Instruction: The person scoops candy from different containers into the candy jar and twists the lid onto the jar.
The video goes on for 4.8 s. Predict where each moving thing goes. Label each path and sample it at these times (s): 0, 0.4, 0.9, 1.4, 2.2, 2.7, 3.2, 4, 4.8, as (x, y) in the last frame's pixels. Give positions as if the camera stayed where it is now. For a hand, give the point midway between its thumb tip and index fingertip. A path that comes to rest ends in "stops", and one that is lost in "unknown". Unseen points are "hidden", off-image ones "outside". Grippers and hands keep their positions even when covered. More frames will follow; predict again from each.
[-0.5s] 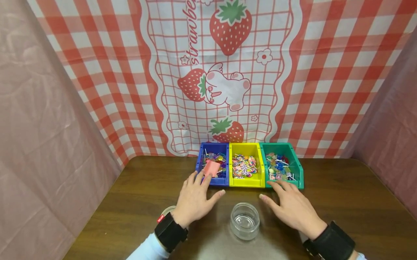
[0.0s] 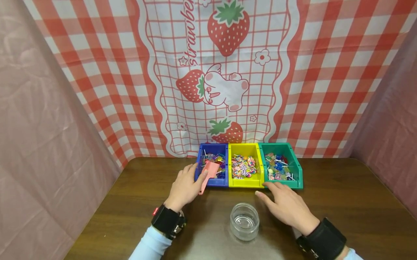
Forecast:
pink plastic scoop: (210, 172) (210, 172) (210, 172) (210, 172) (210, 172) (210, 172) (210, 172) (211, 173) (219, 170)
clear candy jar: (244, 222) (244, 222) (244, 222) (244, 222) (236, 223) stops
left hand: (207, 166) (201, 160) (203, 161) (202, 163) (202, 167) (202, 168) (202, 168) (202, 168) (206, 167)
right hand: (263, 186) (256, 185) (241, 182) (238, 199) (234, 204) (226, 195) (211, 192) (217, 187) (230, 172)

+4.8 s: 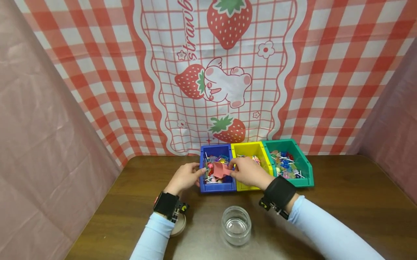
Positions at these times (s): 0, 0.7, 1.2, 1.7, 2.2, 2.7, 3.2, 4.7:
pink plastic scoop: (220, 170) (215, 165) (218, 162) (217, 164) (220, 167) (220, 164) (218, 161) (216, 162)
right hand: (232, 172) (225, 163) (227, 154) (224, 157) (226, 160) (228, 158) (228, 156) (225, 156)

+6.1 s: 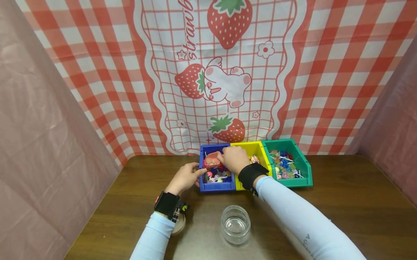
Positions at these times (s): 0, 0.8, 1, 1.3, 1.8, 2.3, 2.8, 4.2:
pink plastic scoop: (213, 160) (214, 156) (215, 157) (217, 159) (223, 167) (230, 182) (238, 196) (241, 210)
pink and green candies: hidden hidden hidden hidden hidden (231, 185) (239, 196) (241, 210)
right hand: (226, 156) (231, 155) (232, 156) (234, 159) (239, 166) (246, 176) (249, 183) (249, 193)

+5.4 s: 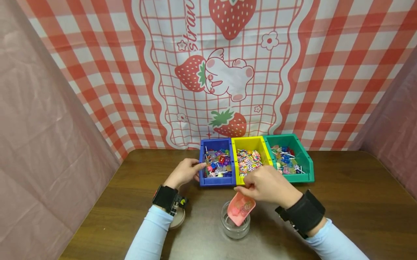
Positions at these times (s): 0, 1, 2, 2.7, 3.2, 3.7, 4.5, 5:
pink plastic scoop: (241, 207) (241, 207) (236, 169) (219, 159) (217, 161) (215, 162) (215, 158) (216, 156)
pink and green candies: (242, 209) (237, 220) stops
right hand: (248, 191) (248, 191) (251, 164) (229, 151) (227, 153) (225, 154) stops

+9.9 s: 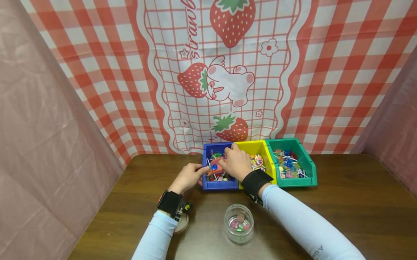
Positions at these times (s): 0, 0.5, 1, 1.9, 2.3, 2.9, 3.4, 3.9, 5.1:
pink plastic scoop: (217, 166) (220, 164) (222, 162) (228, 170) (240, 187) (247, 205) (247, 208) (247, 207) (224, 153)
blue and red lollipops: (216, 168) (218, 166) (220, 164) (231, 171) (244, 187) (252, 204) (240, 219) (232, 220) (232, 220)
right hand: (227, 158) (234, 158) (238, 158) (244, 164) (256, 177) (260, 192) (258, 196) (258, 195) (230, 146)

